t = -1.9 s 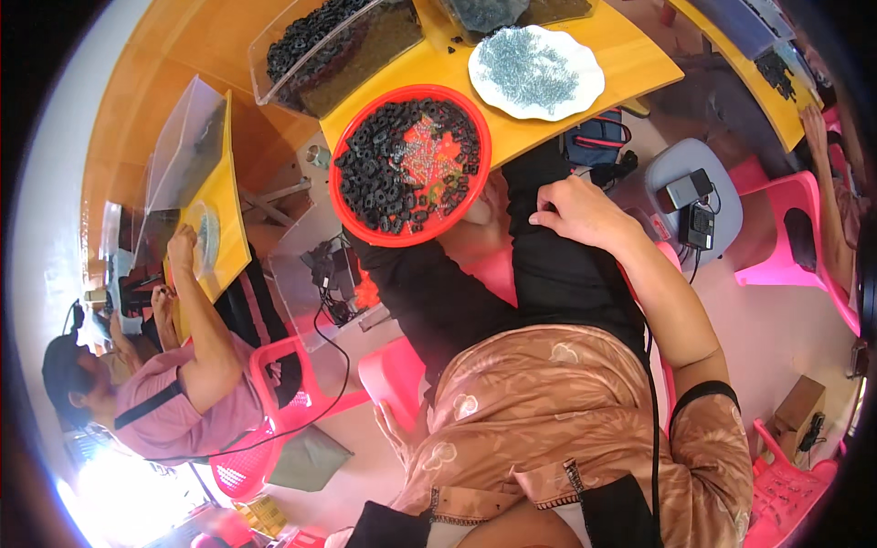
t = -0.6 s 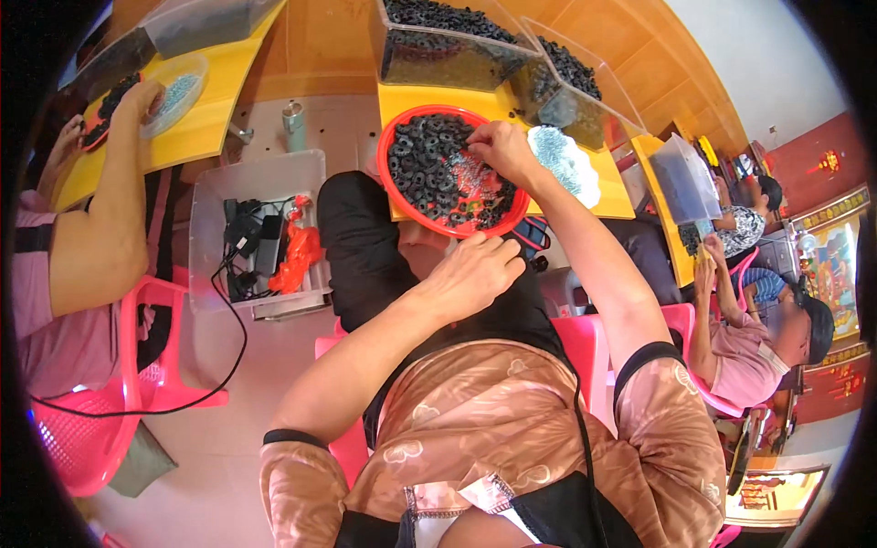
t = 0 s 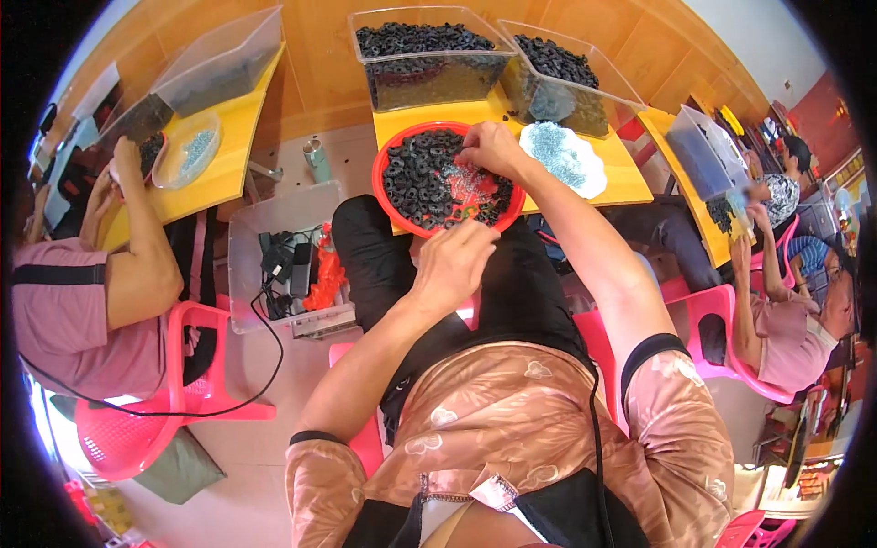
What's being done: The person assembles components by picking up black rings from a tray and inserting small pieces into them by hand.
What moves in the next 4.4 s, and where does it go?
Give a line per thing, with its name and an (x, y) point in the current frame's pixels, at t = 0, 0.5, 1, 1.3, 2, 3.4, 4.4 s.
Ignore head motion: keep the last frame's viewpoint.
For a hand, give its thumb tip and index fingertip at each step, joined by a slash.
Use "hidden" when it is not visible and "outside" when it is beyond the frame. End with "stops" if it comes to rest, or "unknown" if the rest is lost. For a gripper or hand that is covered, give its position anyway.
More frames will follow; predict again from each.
small black plastic ring: (459, 160) (461, 210) (456, 208) (460, 208) (445, 195) hidden (436, 218)
left hand: (487, 249)/(489, 237) (457, 210)/(460, 202) (448, 209)/(450, 207) (452, 210)/(453, 206) (441, 203)/(440, 196) (430, 193)/(437, 201) (429, 197)/(439, 204)
right hand: (464, 154)/(468, 146) (470, 210)/(464, 206) (487, 181)/(484, 173) (484, 183)/(484, 174) (457, 206)/(460, 197) (479, 190)/(473, 177) (462, 197)/(463, 185)

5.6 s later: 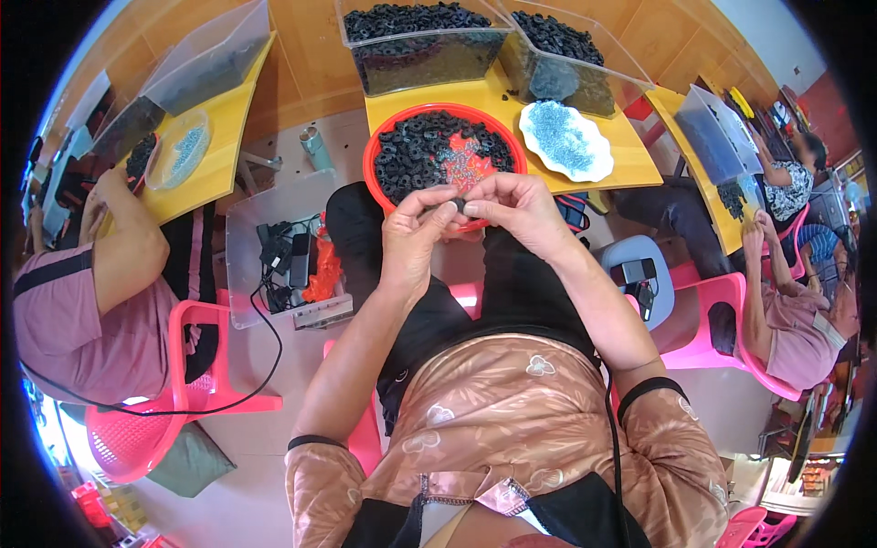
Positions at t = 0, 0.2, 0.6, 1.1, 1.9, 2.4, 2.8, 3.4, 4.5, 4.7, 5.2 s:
small black plastic ring: (459, 204) (478, 228) (483, 232) (484, 230) (461, 212) (447, 212) (446, 211) hidden (434, 188) (441, 189) (449, 200)
left hand: (451, 206)/(451, 193) (468, 229)/(472, 217) (475, 234)/(479, 219) (478, 233)/(481, 220) (454, 213)/(460, 198) (442, 215)/(445, 200) (441, 213)/(444, 198) (421, 205)/(425, 189) (429, 194)/(433, 176) (437, 197)/(440, 180) (446, 200)/(450, 189)
right hand: (470, 205)/(468, 202) (488, 228)/(489, 224) (494, 150)/(495, 146) (496, 155)/(494, 148) (471, 162)/(466, 158) (656, 308)/(591, 401) (674, 361)/(595, 429) (454, 231)/(443, 262) (472, 161)/(465, 152) (469, 187)/(454, 172) (469, 200)/(454, 172)

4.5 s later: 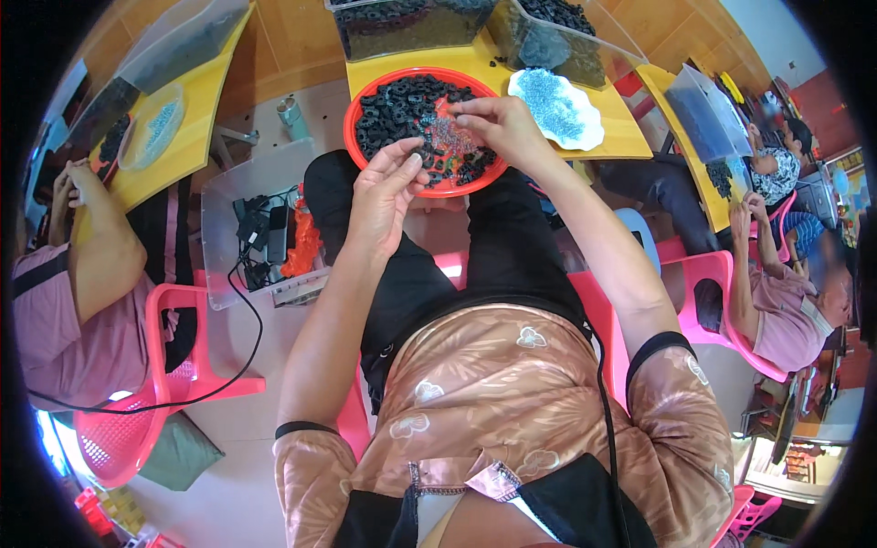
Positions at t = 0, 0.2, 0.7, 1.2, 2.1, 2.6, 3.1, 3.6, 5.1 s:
small black plastic ring: (418, 152) (426, 153) (435, 164) (438, 166) (444, 176) hidden hidden hidden hidden
left hand: (413, 157)/(417, 140) (422, 161)/(424, 144) (431, 164)/(436, 152) (435, 168)/(435, 161) (443, 180)/(443, 174) (462, 189)/(451, 162) (448, 180)/(443, 164) (441, 180)/(445, 176) (416, 159)/(415, 154)
right hand: (459, 125)/(451, 116) (456, 151)/(440, 135) (456, 164)/(440, 134) (458, 168)/(442, 140) (451, 177)/(451, 174) (489, 149)/(493, 156) (443, 264)/(465, 247) (442, 529)/(463, 496) (453, 98)/(453, 87)

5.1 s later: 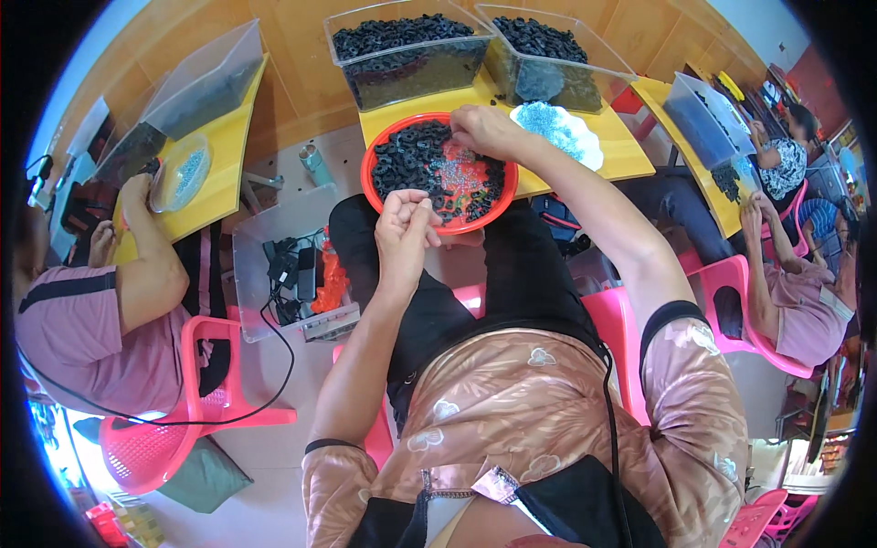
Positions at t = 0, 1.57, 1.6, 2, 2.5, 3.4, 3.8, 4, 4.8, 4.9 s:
small black plastic ring: hidden (436, 202) (436, 202) (431, 197) (441, 204) (496, 254) (494, 262) (497, 277) (487, 245) (481, 234)
left hand: (427, 200)/(426, 196) (433, 204)/(435, 199) (432, 203)/(434, 198) (427, 199)/(431, 192) (442, 208)/(442, 198) (492, 251)/(498, 249) (491, 261)/(499, 259) (495, 276)/(503, 270) (480, 247)/(488, 238) (474, 237)/(481, 228)
right hand: (458, 140)/(457, 129) (455, 148)/(454, 142) (455, 148)/(454, 143) (461, 174)/(463, 169) (459, 208)/(457, 200) (492, 213)/(491, 207) (474, 154)/(474, 147) (472, 176)/(472, 171) (473, 185)/(473, 178) (477, 181)/(478, 177)

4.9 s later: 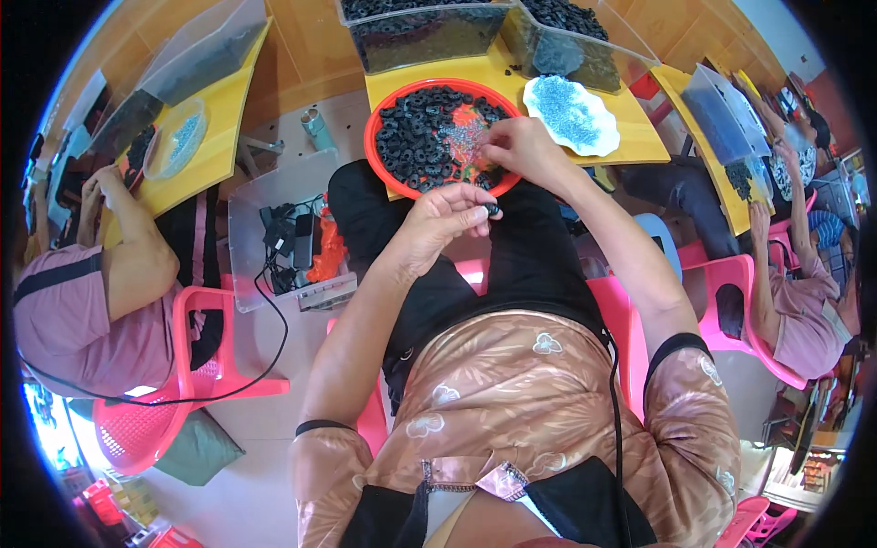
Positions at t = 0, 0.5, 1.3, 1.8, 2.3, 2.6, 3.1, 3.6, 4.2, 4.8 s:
small black plastic ring: (491, 208) (471, 182) (466, 184) (469, 185) (474, 191) (469, 195) (475, 191) (480, 193) (472, 185) (475, 192)
left hand: (483, 211)/(491, 201) (463, 186)/(464, 175) (467, 189)/(464, 175) (469, 192)/(466, 178) (473, 197)/(472, 190) (471, 201)/(469, 193) (474, 199)/(473, 191) (477, 201)/(476, 192) (471, 191)/(473, 178) (474, 196)/(481, 182)
right hand: (488, 151)/(489, 147) (485, 174)/(475, 173) (484, 182)/(475, 177) (487, 185)/(485, 186) (490, 191)/(488, 196) (482, 198)/(487, 198) (491, 191)/(488, 197) (498, 192)/(492, 198) (498, 171)/(487, 213) (486, 174)/(491, 219)

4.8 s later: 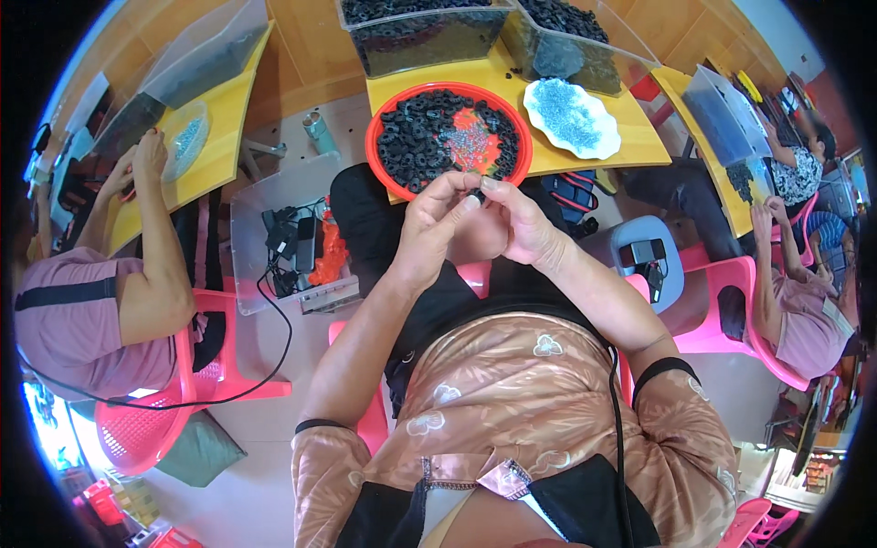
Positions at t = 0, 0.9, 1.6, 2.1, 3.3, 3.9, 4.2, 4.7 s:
small black plastic ring: (476, 196) (477, 198) (485, 212) (481, 203) hidden hidden hidden hidden
small black plastic ring: hidden hidden hidden hidden hidden (476, 107) (454, 167) (453, 179)
left hand: (475, 200)/(481, 186) (470, 199)/(479, 185) (482, 213)/(484, 211) (482, 209)/(490, 203) (444, 180)/(445, 168) (446, 180)/(447, 170) (454, 180)/(455, 167) (444, 176)/(453, 181)
right hand: (487, 178)/(492, 223) (488, 175)/(500, 224) (486, 186)/(514, 229) (488, 189)/(511, 232) (485, 104)/(487, 97) (476, 111)/(482, 103) (470, 167)/(473, 159) (501, 127)/(500, 114)

